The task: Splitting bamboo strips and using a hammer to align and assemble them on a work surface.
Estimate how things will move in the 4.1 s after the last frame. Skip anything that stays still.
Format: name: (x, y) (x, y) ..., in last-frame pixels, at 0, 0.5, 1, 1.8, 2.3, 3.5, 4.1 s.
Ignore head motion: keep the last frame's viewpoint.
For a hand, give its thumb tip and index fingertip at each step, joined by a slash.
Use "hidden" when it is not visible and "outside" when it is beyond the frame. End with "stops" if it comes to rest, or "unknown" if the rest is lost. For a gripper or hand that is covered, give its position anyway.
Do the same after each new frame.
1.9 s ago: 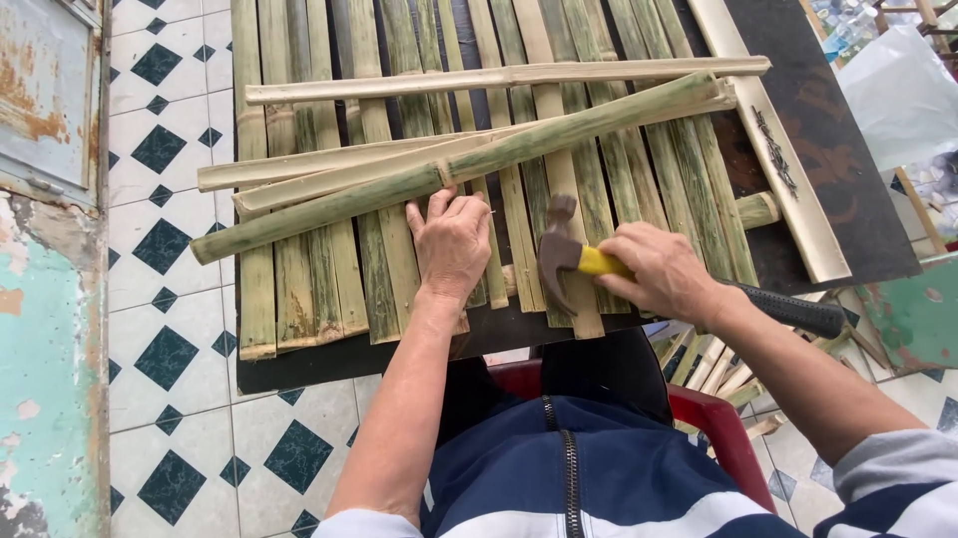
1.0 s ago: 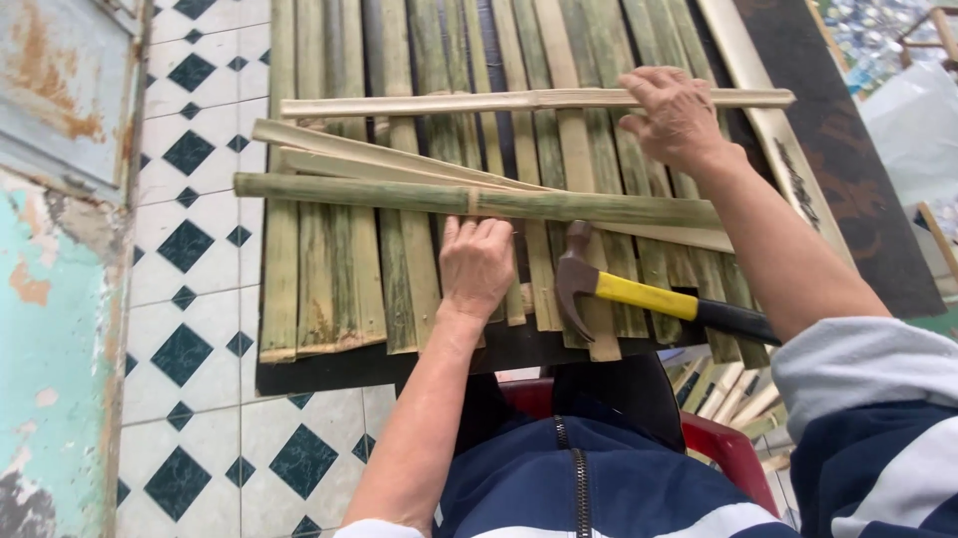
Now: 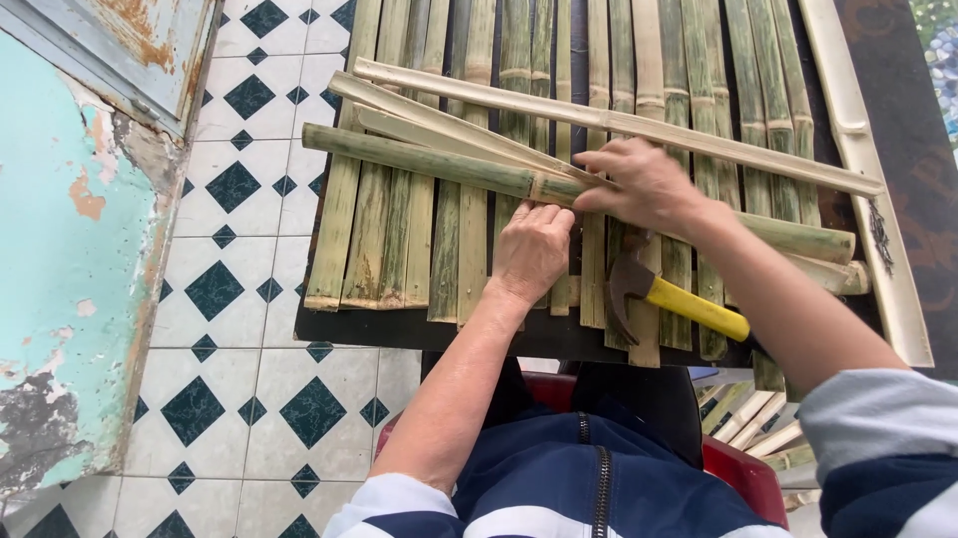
split bamboo strip with green back: (551, 187) (551, 187) (551, 187) (551, 187) (571, 188) (609, 162) (610, 145)
long pale split bamboo strip: (536, 158) (548, 172) (593, 163) (601, 139) (596, 138) (596, 138) (600, 118)
shorter pale split bamboo strip: (501, 160) (501, 160) (501, 160) (501, 160) (501, 160) (584, 187) (587, 167)
right hand: (576, 208)/(575, 168) (574, 187)/(552, 175) (563, 151)/(552, 147) (594, 158)/(583, 122) (612, 200)/(617, 188) (618, 197)/(606, 170) (623, 174)/(613, 143)

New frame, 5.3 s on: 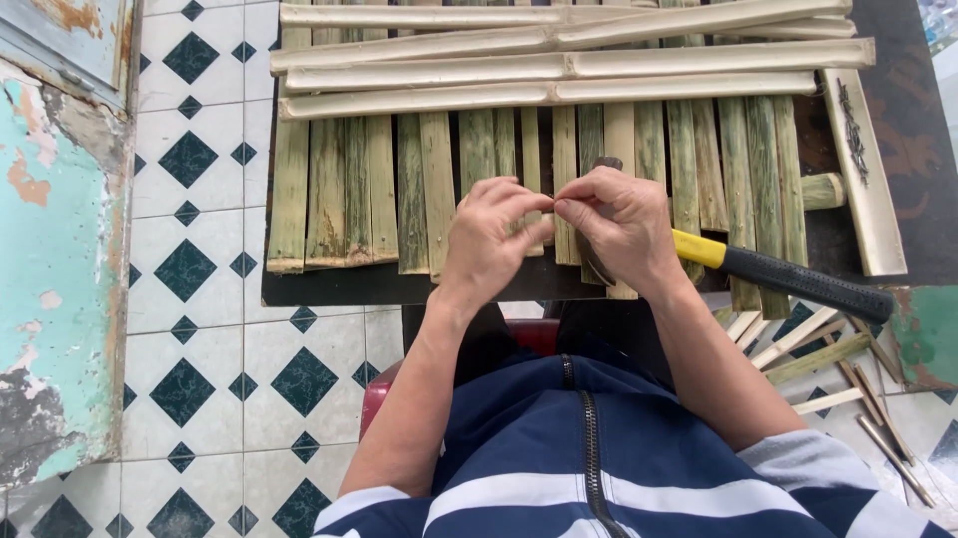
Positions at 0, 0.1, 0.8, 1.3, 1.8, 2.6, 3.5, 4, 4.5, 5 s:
small metal nail: (552, 203) (562, 200) (572, 204) (565, 216) hidden hidden hidden hidden hidden (544, 211)
left hand: (553, 223)/(551, 206) (555, 252)/(547, 212) (540, 268)/(534, 191) (539, 264)/(533, 194) (541, 265)/(530, 203) (533, 265)/(523, 208) (544, 268)/(533, 204) (547, 257)/(533, 201) (527, 266)/(527, 176) (533, 268)/(522, 165)
right hand: (556, 198)/(553, 201) (567, 193)/(567, 193) (576, 198)/(578, 198) (568, 207)/(571, 210) (533, 214)/(539, 214) (532, 220)/(538, 221) (536, 211)/(546, 214) (537, 213)/(547, 216) (540, 211)/(548, 214) (547, 201)/(555, 207)

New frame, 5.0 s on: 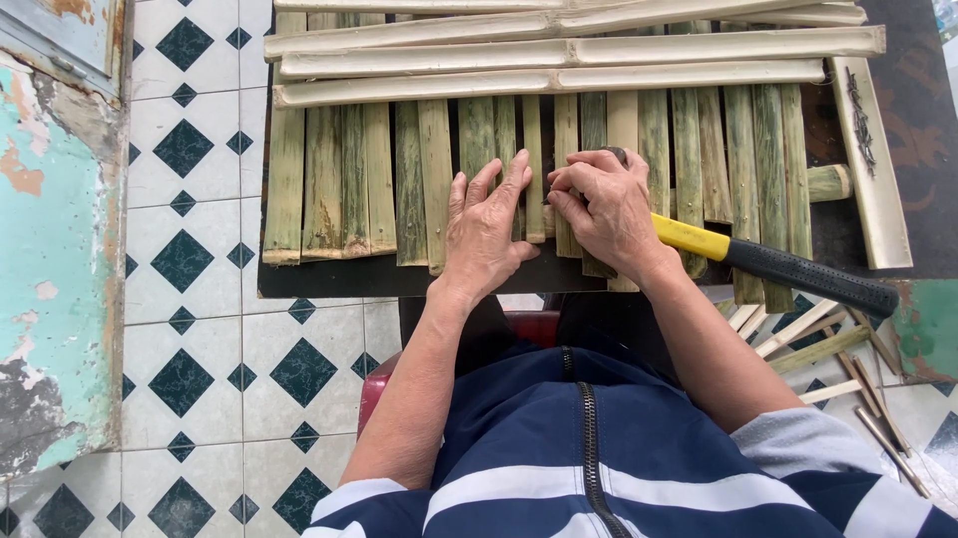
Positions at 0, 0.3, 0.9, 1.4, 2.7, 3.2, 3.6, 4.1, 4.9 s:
left hand: (533, 260)/(522, 154) (541, 242)/(525, 152) (541, 254)/(543, 162) (534, 232)/(545, 186) (536, 252)/(526, 201) (537, 256)/(527, 211) (535, 257)/(533, 190) (543, 261)/(533, 165) (537, 267)/(549, 155)
right hand: (548, 191)/(556, 198) (546, 192)/(557, 196) (548, 197)/(560, 198) (550, 192)/(561, 198) (527, 172)/(533, 179) (530, 182)/(535, 184) (546, 183)/(549, 188) (551, 218)/(558, 217) (553, 220)/(560, 216)

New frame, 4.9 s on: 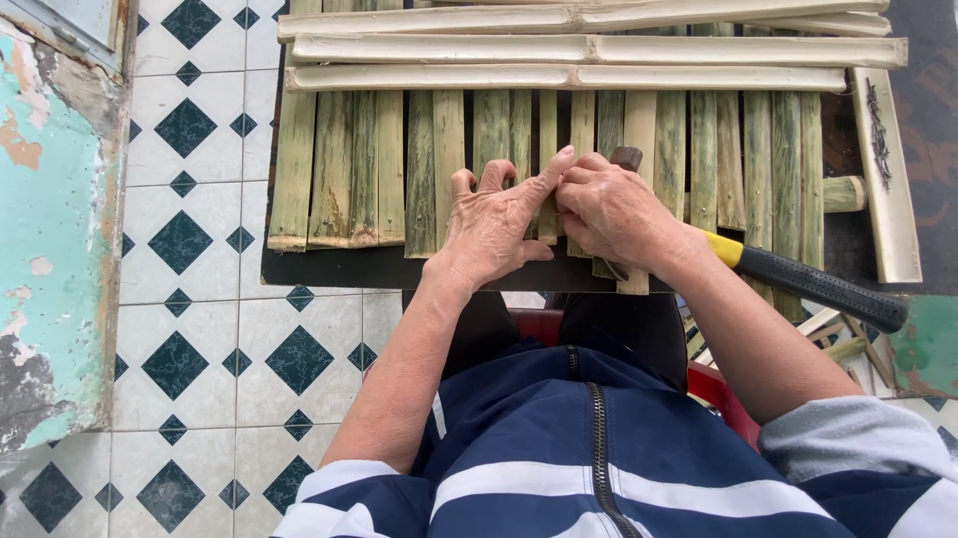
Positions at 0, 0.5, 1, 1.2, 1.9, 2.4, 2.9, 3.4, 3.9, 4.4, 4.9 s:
claw hammer with yellow and black handle: (720, 250) (720, 250) (720, 250) (720, 250) (720, 250) (720, 250) (720, 250) (720, 250) (719, 244) (708, 259) (688, 262)
left hand: (548, 264)/(568, 151) (544, 259)/(576, 147) (540, 262)/(570, 143) (541, 266)/(563, 146) (544, 215)/(541, 215) (529, 217)/(533, 207) (544, 218)/(537, 209) (543, 213)/(542, 214) (546, 209)/(545, 216) stops
right hand: (566, 217)/(574, 214) (563, 219)/(573, 214) (563, 217)/(573, 216) (560, 216)/(568, 212) (552, 210)/(562, 209) (551, 207)/(559, 209) (549, 205)/(559, 208) (545, 208)/(555, 211) (671, 254)/(702, 213) (680, 259)/(700, 240) (671, 266)/(671, 239)

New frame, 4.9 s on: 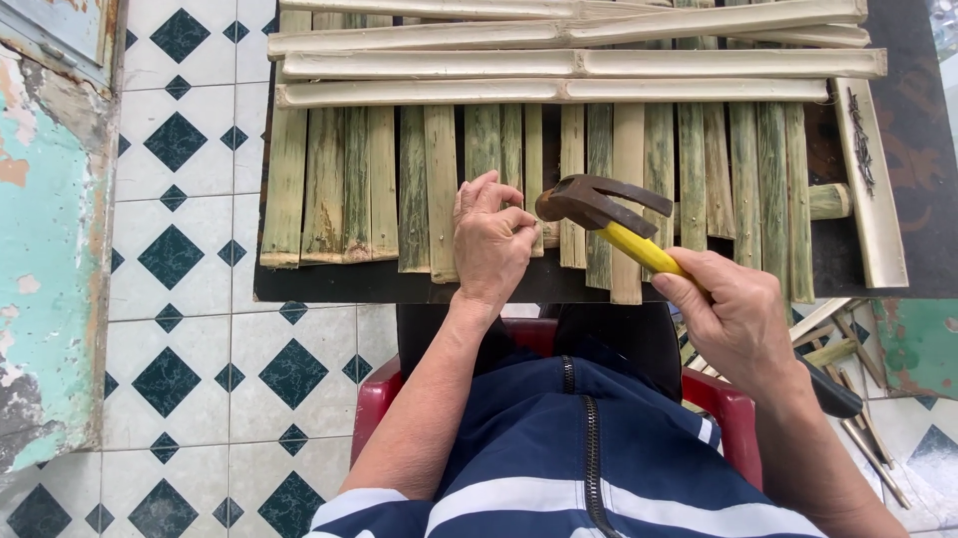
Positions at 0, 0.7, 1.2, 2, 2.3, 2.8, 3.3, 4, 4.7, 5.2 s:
claw hammer with yellow and black handle: (677, 275) (673, 271) (665, 275) (670, 272) (653, 277) (660, 274) (670, 274) (707, 221) (710, 237) (710, 237)
left hand: (540, 222)/(533, 231) (533, 223)/(535, 231) (535, 225)/(532, 234) (538, 254)/(529, 214) (535, 256)/(531, 227) (536, 257)/(532, 220) (534, 248)/(531, 219) (524, 274)/(520, 199) (376, 256)/(386, 255) (358, 247)/(379, 244)
right hand: (659, 280)/(659, 253) (653, 275)/(651, 250) (647, 281)/(644, 256) (655, 279)/(653, 251) (634, 282)/(633, 260) (642, 282)/(641, 265) (663, 281)/(655, 263) (677, 209)/(690, 200) (563, 300)/(564, 305) (519, 322)/(526, 267)

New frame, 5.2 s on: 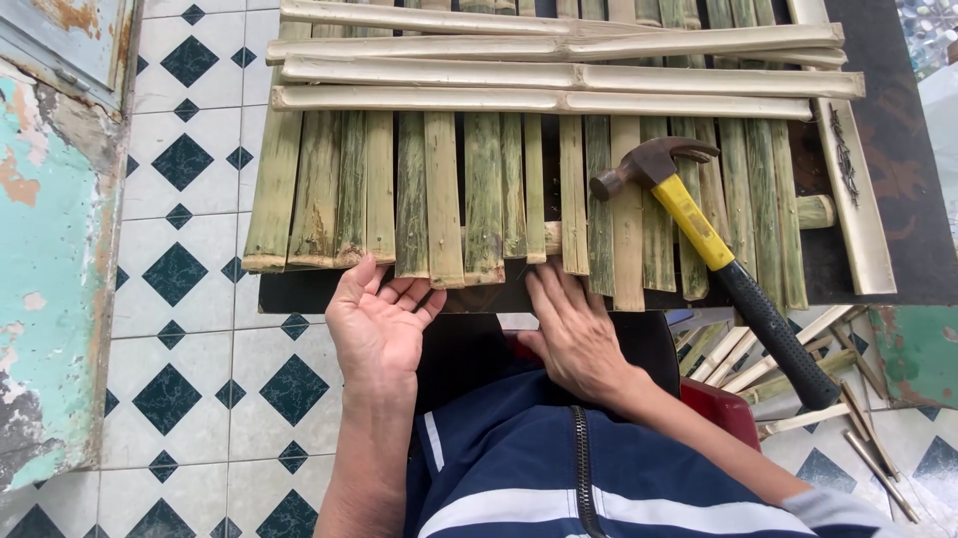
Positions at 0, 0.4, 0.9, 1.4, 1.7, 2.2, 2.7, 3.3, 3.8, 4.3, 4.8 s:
left hand: (368, 256)/(387, 254) (368, 258)/(387, 255) (369, 260)/(388, 256) (379, 269)/(392, 268) (384, 267)/(397, 270) (468, 301)/(464, 276) (514, 232)/(520, 230) (524, 239)/(521, 235) (532, 233)/(530, 232) (529, 240)/(531, 232) (534, 235)/(533, 233)
right hand: (522, 330)/(528, 276) (490, 288)/(512, 254) (482, 289)/(512, 274) (512, 313)/(512, 278) (512, 309)/(516, 291) (524, 294)/(514, 301) (534, 223)/(531, 225) (536, 223)/(532, 228) (538, 226)/(539, 234) (536, 232)/(547, 242) (539, 218)/(536, 223)

